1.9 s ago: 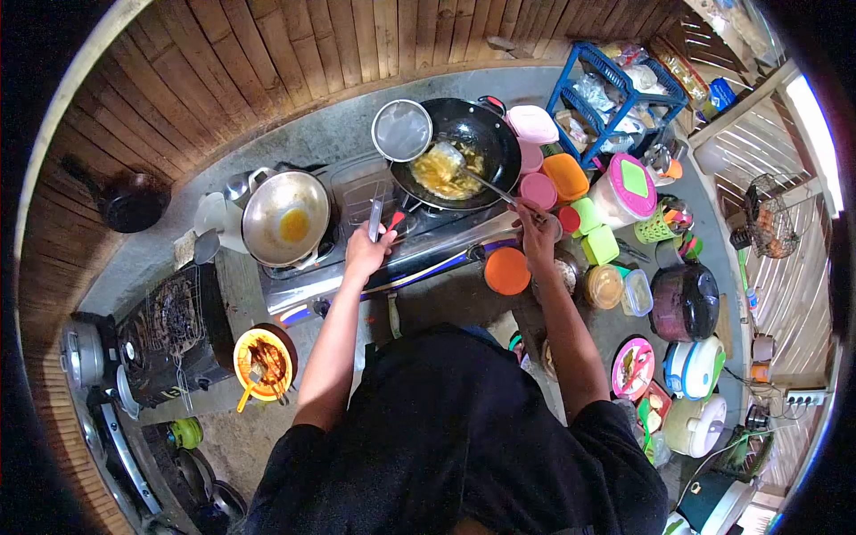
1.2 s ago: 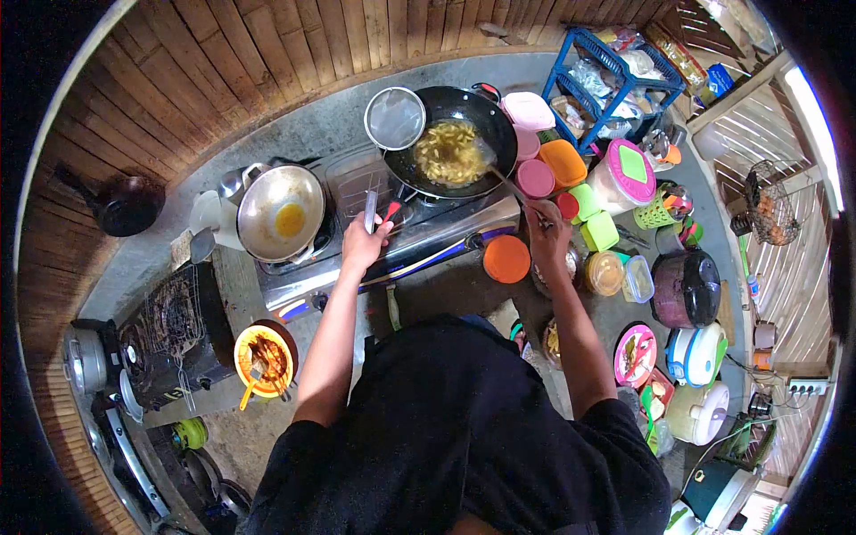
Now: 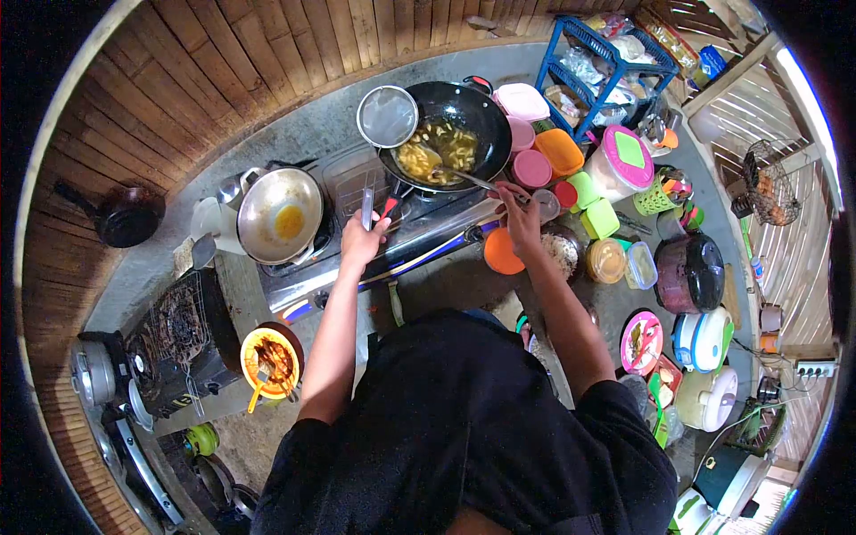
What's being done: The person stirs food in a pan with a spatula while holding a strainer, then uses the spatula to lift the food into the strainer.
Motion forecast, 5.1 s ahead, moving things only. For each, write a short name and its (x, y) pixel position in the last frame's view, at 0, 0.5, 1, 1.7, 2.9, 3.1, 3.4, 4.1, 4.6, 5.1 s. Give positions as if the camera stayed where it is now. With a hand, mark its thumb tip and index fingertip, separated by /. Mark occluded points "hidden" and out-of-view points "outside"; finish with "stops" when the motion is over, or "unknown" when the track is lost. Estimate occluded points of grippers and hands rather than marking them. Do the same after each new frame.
metal spatula: (467, 177) (462, 178) (508, 152) (497, 146) (500, 169) (480, 175) (502, 151) (473, 175) (512, 155) (471, 173)
right hand: (502, 184)/(497, 181) (496, 211)/(494, 202) (525, 184)/(526, 175) (522, 175)/(522, 169) (524, 194)/(525, 187) (516, 196)/(512, 191) (523, 184)/(522, 178) (514, 186)/(508, 181) (532, 180)/(534, 174) (516, 186)/(510, 182)

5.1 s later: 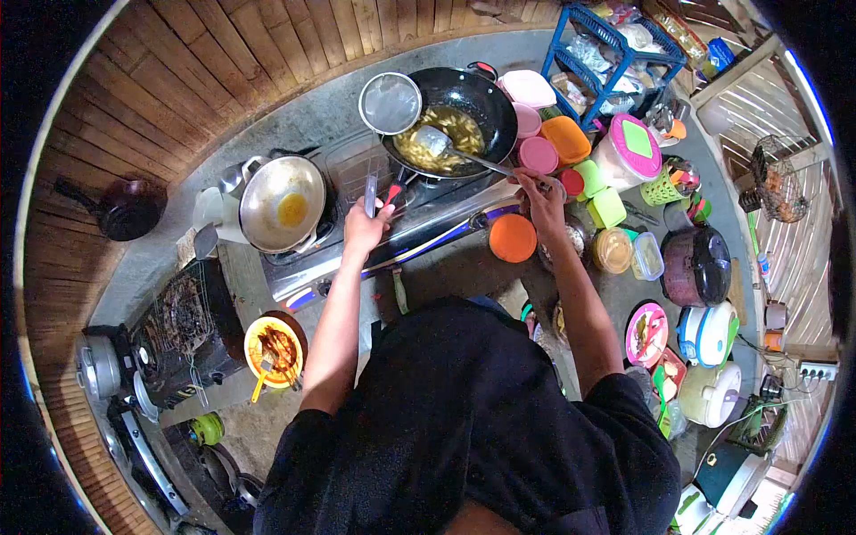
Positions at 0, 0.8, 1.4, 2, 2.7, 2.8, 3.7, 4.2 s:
metal spatula: (476, 159) (487, 155) (510, 134) (469, 163) (496, 137) (491, 141) (481, 158) (510, 128)
right hand: (522, 173)/(516, 169) (518, 168)/(513, 164) (527, 167)/(530, 159) (514, 173)/(507, 170) (519, 152)/(517, 151) (521, 152)/(516, 151) (517, 168)/(512, 167) (525, 157)/(527, 150)

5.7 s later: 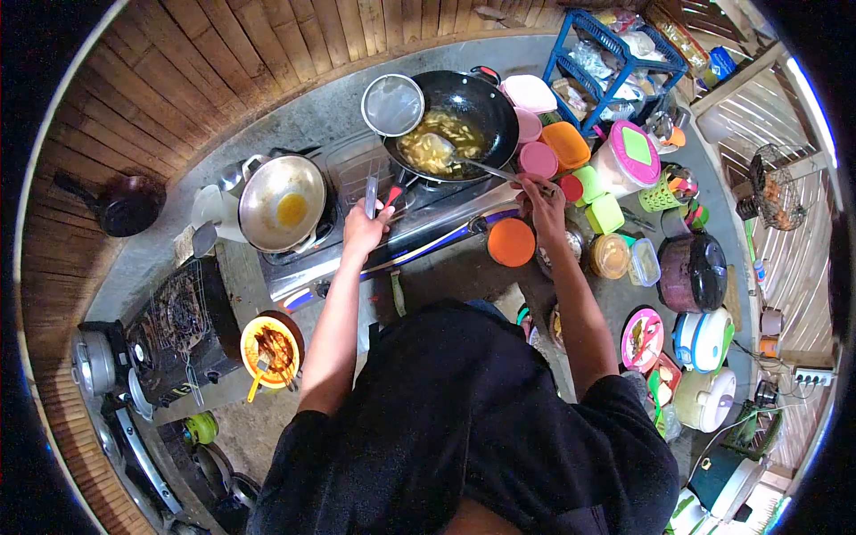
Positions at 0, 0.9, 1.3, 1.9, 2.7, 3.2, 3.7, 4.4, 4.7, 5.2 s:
metal spatula: (481, 166) (478, 153) (489, 152) (491, 168) (507, 154) (484, 148) (506, 143) (517, 134) (508, 160) (500, 149)
right hand: (526, 176)/(519, 173) (511, 167)/(507, 160) (524, 179)/(522, 170) (525, 180)/(520, 174) (532, 178)/(533, 171) (528, 170)/(522, 164) (529, 161)/(530, 156) (535, 169)/(538, 162) (537, 178)/(534, 175) (532, 168)/(528, 166)

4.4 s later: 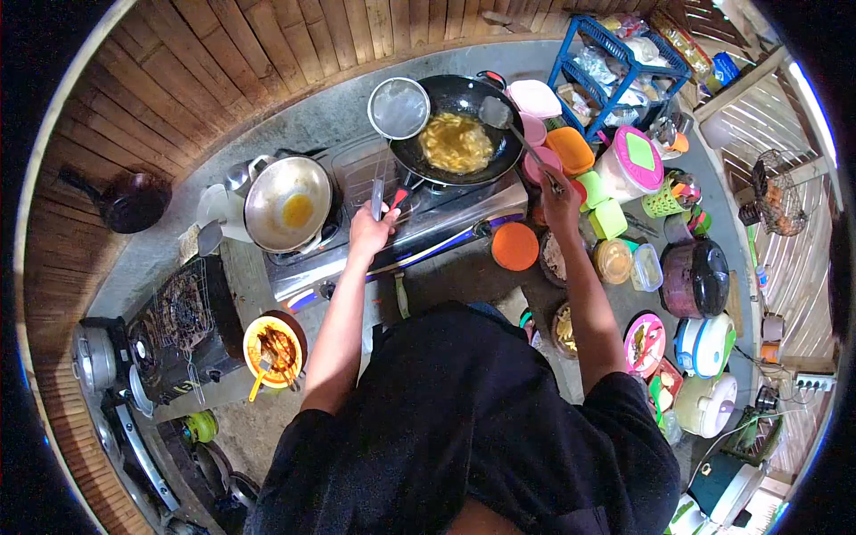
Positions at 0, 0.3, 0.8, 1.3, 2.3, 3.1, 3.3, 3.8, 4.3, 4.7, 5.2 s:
metal spatula: (522, 139) (513, 164) (505, 153) (500, 154) (485, 146) (503, 155) (484, 166) (512, 145) (479, 169) (513, 137) (494, 161)
right hand: (540, 173)/(542, 167) (541, 183)/(538, 179) (537, 173)/(532, 171) (532, 173)/(532, 169) (519, 149)/(514, 147) (535, 173)/(535, 171) (526, 177)/(521, 174) (529, 174)/(535, 166) (522, 184)/(516, 184) (537, 162)/(542, 157) (528, 160)/(521, 158)

